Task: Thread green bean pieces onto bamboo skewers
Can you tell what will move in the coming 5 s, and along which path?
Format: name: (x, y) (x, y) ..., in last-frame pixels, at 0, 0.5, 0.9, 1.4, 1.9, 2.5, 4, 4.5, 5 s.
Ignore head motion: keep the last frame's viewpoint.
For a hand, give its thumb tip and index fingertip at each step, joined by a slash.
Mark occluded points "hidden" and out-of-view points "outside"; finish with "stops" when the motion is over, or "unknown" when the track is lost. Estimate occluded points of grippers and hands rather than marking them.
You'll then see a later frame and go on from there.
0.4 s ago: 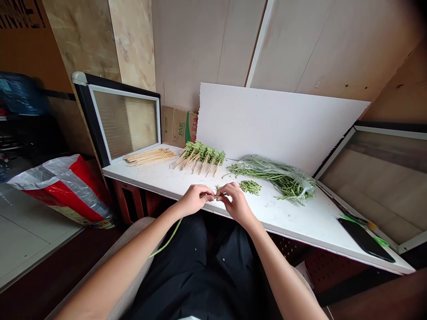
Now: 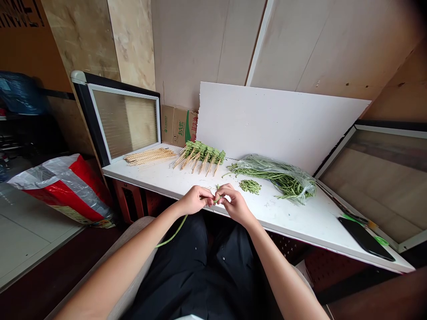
short green bean piece: hidden hidden hidden hidden (247, 185) (238, 192) hidden hidden hidden
short green bean piece: hidden hidden hidden hidden hidden hidden (230, 191) (243, 196) (242, 201)
left hand: (213, 201)/(213, 208) (218, 195)/(216, 192) (220, 196)/(217, 194) (219, 198)/(217, 199) (209, 187)/(207, 189) (212, 194)/(213, 190) (212, 197)/(214, 202) (217, 200)/(215, 200) (216, 199)/(215, 199)
right hand: (216, 197)/(214, 201) (217, 194)/(215, 192) (221, 192)/(218, 194) (216, 195)/(217, 200) (244, 184)/(245, 186) (238, 184)/(235, 192) (227, 193)/(227, 195) (242, 192)/(244, 200) (240, 193)/(243, 199)

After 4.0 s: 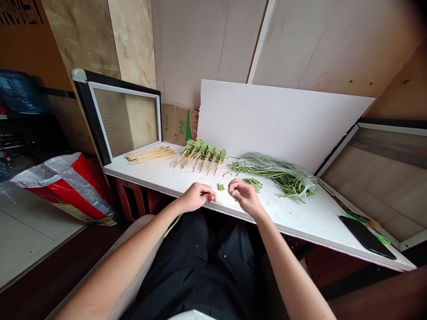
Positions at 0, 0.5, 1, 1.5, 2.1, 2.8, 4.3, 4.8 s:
long green bean: (177, 220) (181, 218) (181, 218) (181, 222) (176, 226) (177, 223) (185, 220) (187, 215)
short green bean piece: (232, 189) (244, 195) (243, 199) hidden hidden hidden hidden hidden
left hand: (213, 195)/(215, 201) (218, 198)/(216, 199) (217, 197)/(217, 198) (220, 196)/(218, 184) (219, 193)/(217, 192) (215, 199)/(216, 203) (220, 198)/(215, 190) (218, 192)/(215, 191)
right hand: (229, 191)/(229, 193) (244, 191)/(246, 198) (242, 192)/(244, 197) (216, 197)/(215, 195) (218, 194)/(218, 192) (217, 197)/(218, 200) (216, 195)/(215, 193) (220, 192)/(220, 189)

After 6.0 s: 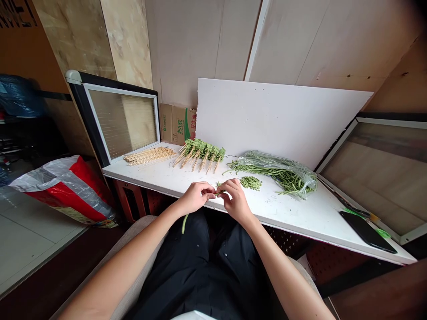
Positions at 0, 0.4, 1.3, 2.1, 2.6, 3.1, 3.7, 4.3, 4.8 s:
long green bean: (185, 219) (199, 217) (199, 216) (207, 212) (208, 191) (208, 192) (208, 199) (207, 193) (218, 208)
left hand: (217, 196)/(215, 196) (219, 196)/(215, 198) (219, 197)/(215, 196) (221, 196)/(217, 192) (220, 192)/(218, 190) (219, 193)/(219, 194) (217, 204)/(219, 209) (221, 193)/(219, 197) (225, 195)/(220, 202)

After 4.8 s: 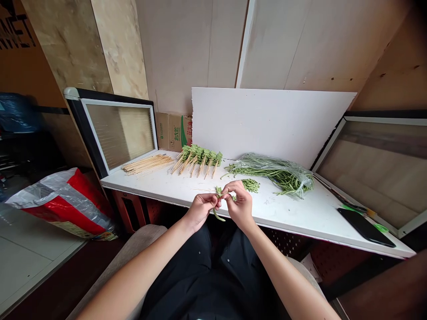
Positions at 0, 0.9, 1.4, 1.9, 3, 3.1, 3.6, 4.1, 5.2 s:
long green bean: (216, 212) (209, 201) (211, 204) (215, 198) (210, 197) (210, 198) (207, 199) (205, 199) (198, 209)
short green bean piece: (223, 196) (246, 200) hidden hidden hidden hidden hidden hidden hidden
short green bean piece: hidden hidden hidden hidden hidden hidden (223, 196) (249, 195) hidden
left hand: (222, 199)/(218, 206) (219, 197)/(216, 194) (222, 200)/(218, 192) (222, 205)/(219, 195) (217, 197)/(218, 197) (216, 198)/(218, 200) (214, 198)/(217, 203) (217, 197)/(215, 201) (214, 198)/(210, 189)
right hand: (224, 190)/(224, 196) (243, 193)/(248, 198) (219, 205)/(217, 201) (219, 201)/(220, 201) (218, 195)/(216, 197) (218, 196)/(216, 199) (221, 195)/(223, 196) (248, 193)/(250, 195) (213, 205)/(211, 197)

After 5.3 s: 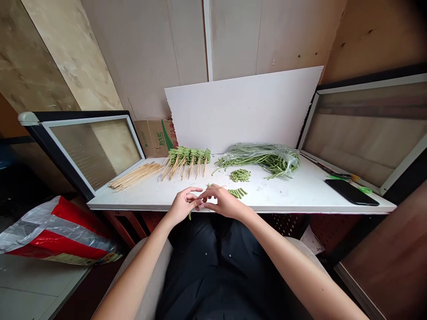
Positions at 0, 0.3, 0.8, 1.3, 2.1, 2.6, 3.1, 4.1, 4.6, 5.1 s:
long green bean: (191, 210) (196, 207) (198, 196) (197, 198) (190, 194) (189, 191) (191, 192) (203, 184) (202, 192) (198, 191)
short green bean piece: hidden hidden hidden hidden (233, 172) (244, 189) stops
left hand: (205, 199)/(202, 191) (204, 198)/(203, 193) (203, 196)/(200, 193) (203, 199)/(204, 198) (199, 190)/(200, 195) (194, 181)/(190, 183) (195, 183)/(193, 183) (204, 185)/(203, 183) (206, 190)/(206, 199) (200, 182)/(200, 188)
right hand: (201, 207)/(197, 201) (206, 196)/(203, 195) (203, 198)/(204, 194) (206, 195)/(203, 197) (228, 171)/(230, 174) (242, 182)/(247, 186) (235, 176)/(238, 181) (205, 187)/(205, 185) (209, 187)/(204, 193) (239, 169)/(241, 171)

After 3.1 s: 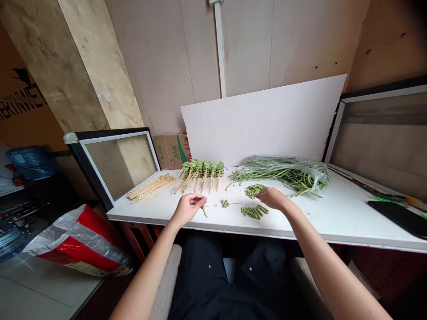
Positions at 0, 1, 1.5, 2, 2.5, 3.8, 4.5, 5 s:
long green bean: (204, 210) (217, 203) (215, 211) (210, 209) (214, 207) (232, 195) (240, 186) (241, 185)
short green bean piece: hidden hidden hidden (258, 189) (258, 199) hidden hidden hidden
left hand: (208, 200)/(205, 200) (218, 203)/(217, 201) (219, 209)/(219, 219) (213, 200)/(213, 205) (214, 201)/(212, 202) (197, 209)/(197, 212) (196, 210)/(198, 212) (193, 211)/(197, 211)
right hand: (251, 193)/(254, 199) (218, 206)/(218, 204) (223, 206)/(217, 213) (255, 186)/(257, 188) (254, 195)/(258, 197) (235, 198)/(234, 200) (242, 188)/(242, 192) (243, 186)/(242, 190)

